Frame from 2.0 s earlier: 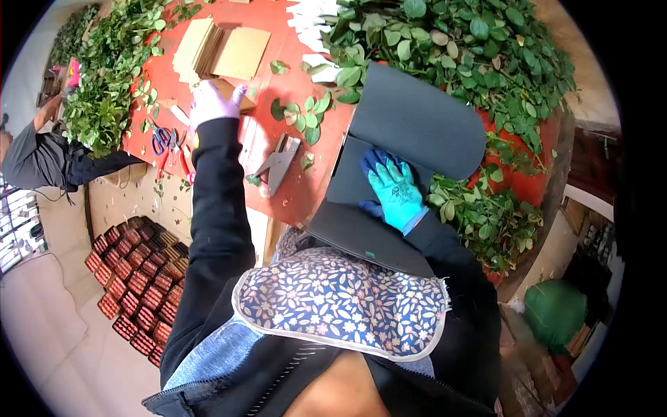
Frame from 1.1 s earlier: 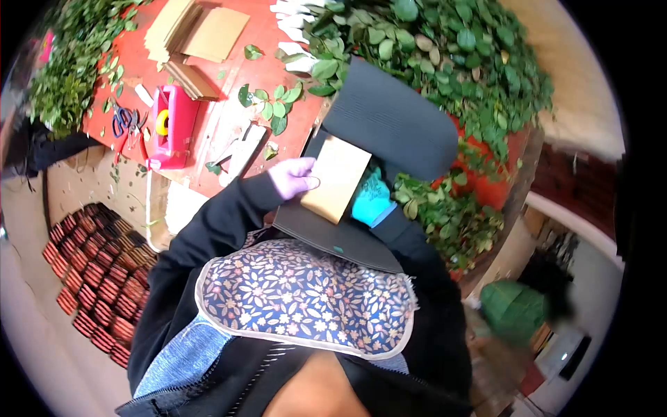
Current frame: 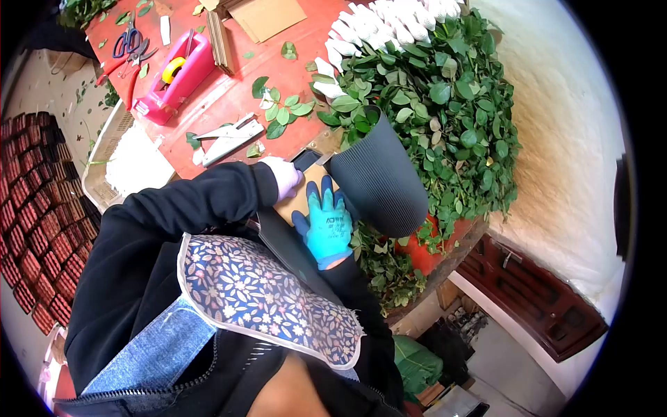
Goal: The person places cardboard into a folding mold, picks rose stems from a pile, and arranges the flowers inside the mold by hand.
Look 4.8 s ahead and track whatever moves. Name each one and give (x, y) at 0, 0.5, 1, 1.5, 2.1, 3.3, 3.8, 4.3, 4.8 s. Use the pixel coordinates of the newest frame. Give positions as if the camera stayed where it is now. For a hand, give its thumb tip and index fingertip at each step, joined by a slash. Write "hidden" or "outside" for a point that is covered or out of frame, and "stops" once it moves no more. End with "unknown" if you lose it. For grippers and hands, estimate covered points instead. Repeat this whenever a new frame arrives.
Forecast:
brown cardboard piece: (304, 195) (304, 202) (314, 209) stops
small bunch of leafy roses: hidden hidden hidden hidden hidden hidden (459, 97) (459, 97) (436, 93)
left hand: (290, 195)/(289, 185) (291, 183)/(289, 171) (288, 181)/(294, 169) (292, 199)/(320, 179) (292, 204)/(318, 178) (295, 207)/(311, 190) (292, 209)/(311, 187) (292, 208)/(310, 187) (297, 206)/(308, 192)
right hand: (298, 215)/(313, 185) (301, 220)/(317, 187) (300, 216)/(307, 183) (341, 237)/(355, 208) (353, 180)/(344, 172) (389, 139)/(391, 138) (474, 88)/(474, 88) (454, 107)/(471, 92) (442, 125)/(452, 101)

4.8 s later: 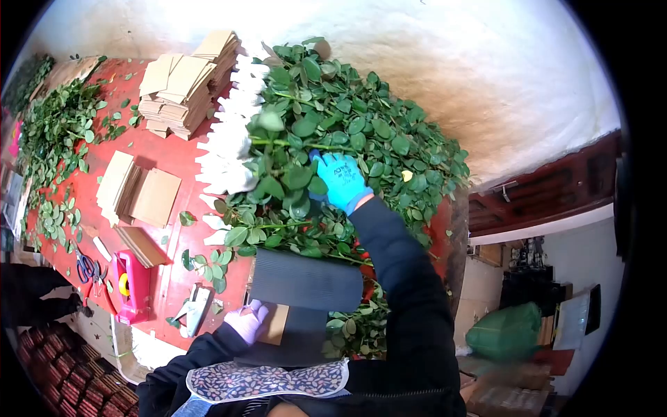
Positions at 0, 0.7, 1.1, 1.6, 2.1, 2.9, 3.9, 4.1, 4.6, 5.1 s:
large bunch of netted roses: (323, 104) (327, 98) (330, 103) (336, 97) (329, 100) (417, 63) (346, 81) stops
small bunch of leafy roses: (297, 167) (303, 158) (303, 158) (303, 158) (303, 158) (303, 158) (292, 153) (305, 137) (306, 144) (297, 163)
right hand: (326, 181)/(318, 156) (332, 121)/(328, 104) (347, 123)/(346, 102) (358, 117)/(352, 98) (330, 126)/(338, 91) (479, 102)/(468, 65) (304, 152)/(309, 137) (327, 141)/(329, 132) (338, 144)/(333, 118) (325, 162)/(321, 156)

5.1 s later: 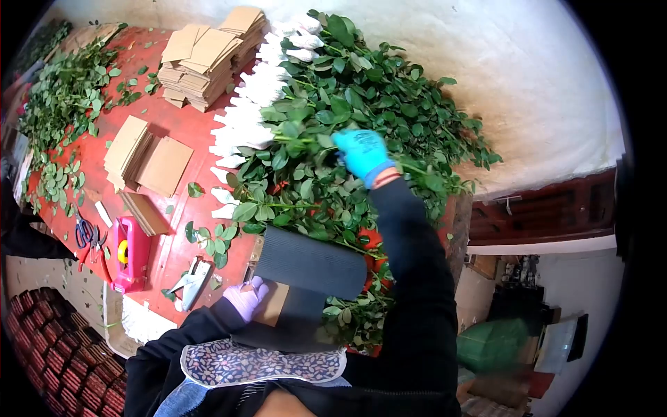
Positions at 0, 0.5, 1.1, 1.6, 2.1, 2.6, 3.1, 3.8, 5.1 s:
small bunch of leafy roses: (318, 144) (318, 146) (503, 173) (310, 322) (314, 322) (304, 326) (308, 321) (304, 321) (305, 335)
left hand: (260, 305)/(263, 290) (259, 308)/(265, 289) (260, 300)/(266, 291) (257, 292)/(264, 288) (257, 312)/(268, 287) (252, 318)/(265, 307) (257, 314)/(258, 305) (258, 317)/(275, 299) (259, 325)/(272, 307)
right hand: (344, 147)/(340, 141) (339, 153)/(336, 140) (500, 234)/(506, 222) (331, 336)/(327, 328) (341, 332)/(334, 319) (333, 328)/(328, 321) (330, 313)/(331, 303) (323, 316)/(325, 308) (346, 179)/(353, 169)

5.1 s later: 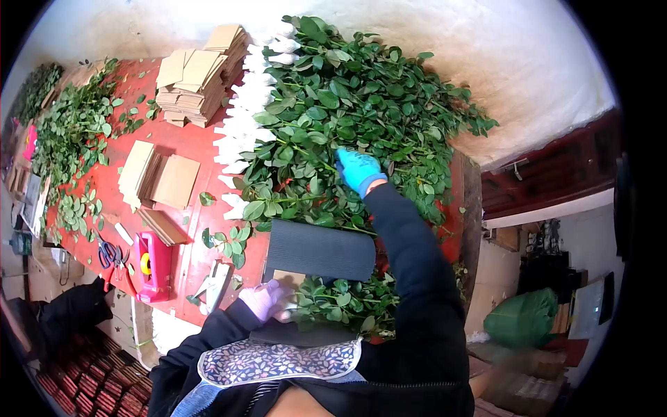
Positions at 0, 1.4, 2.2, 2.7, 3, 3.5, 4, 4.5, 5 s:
leafy rose stem: (318, 149) (331, 285) (328, 292) stops
leafy rose stem: hidden hidden (306, 145) (498, 124) (322, 296) (326, 282) (327, 279) (327, 280) (321, 281)
white mesh bud sleeves: hidden hidden (245, 147) (443, 10) (251, 297) (283, 266) (276, 269) (245, 266) (246, 274)
left hand: (280, 308)/(289, 289) (278, 306)/(289, 292) (285, 298)/(290, 286) (282, 305)/(287, 294) (283, 309)/(292, 289) (278, 300)/(286, 278) (280, 294)/(280, 277) (246, 269)/(248, 271) (266, 271)/(267, 274)
right hand: (337, 165)/(341, 156) (366, 295)/(351, 287) (331, 149)/(334, 138) (497, 173)/(496, 149) (363, 298)/(360, 289) (325, 294)/(330, 278) (310, 278)/(311, 273) (313, 276)/(312, 270) (311, 277)/(309, 267)

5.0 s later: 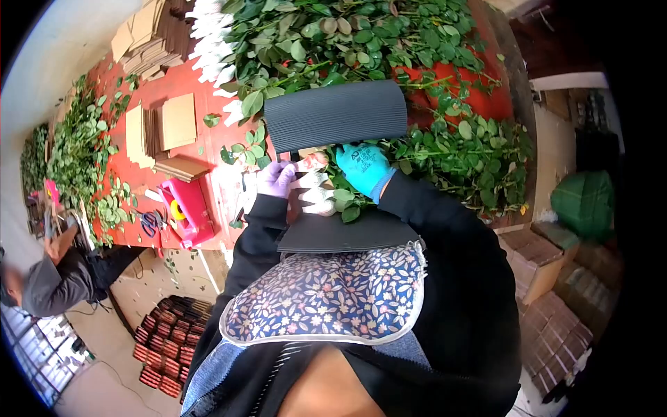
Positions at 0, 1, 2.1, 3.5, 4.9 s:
small bunch of leafy roses: (357, 196) (357, 196) (357, 196) (361, 181) (359, 184)
white mesh bud sleeves: (281, 177) (261, 210) (212, 287) hidden hidden
left hand: (292, 166)/(295, 169) (260, 200)/(257, 194) (223, 294)/(214, 279) (244, 246)/(244, 240) (288, 181)/(289, 168)
right hand: (347, 158)/(342, 147) (344, 189)/(343, 175) (345, 192)/(330, 171) (344, 205)/(343, 206) (342, 209)/(346, 207)

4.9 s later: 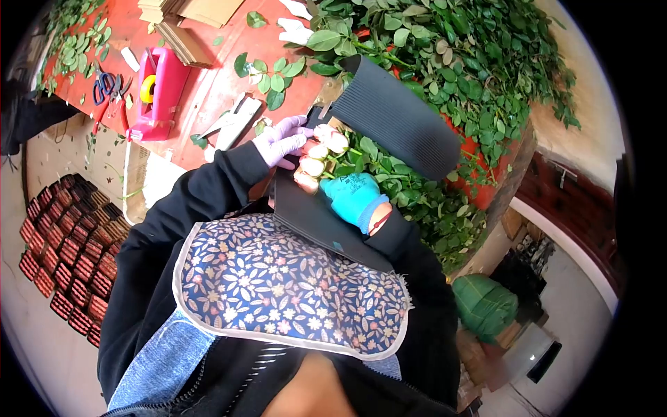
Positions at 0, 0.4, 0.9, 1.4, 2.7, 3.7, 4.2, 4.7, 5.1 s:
small bunch of leafy roses: (360, 182) (361, 183) (345, 188) (346, 187) (347, 189) (342, 189) (349, 190) (345, 186) (345, 186)
left hand: (305, 137)/(305, 122) (299, 183)/(316, 190) (288, 193)/(305, 190) (302, 182)/(322, 171) (303, 172)/(315, 167) (298, 167)/(312, 166) (309, 158)/(329, 155) (305, 168)/(329, 155) (322, 145)/(344, 141)
right hand: (328, 193)/(330, 193) (327, 190)/(327, 193) (328, 178)/(330, 175) (330, 183)/(331, 183) (354, 175)/(366, 165) (348, 154)/(348, 146) (346, 192)/(352, 184) (361, 151)/(366, 136) (357, 148)/(358, 139)

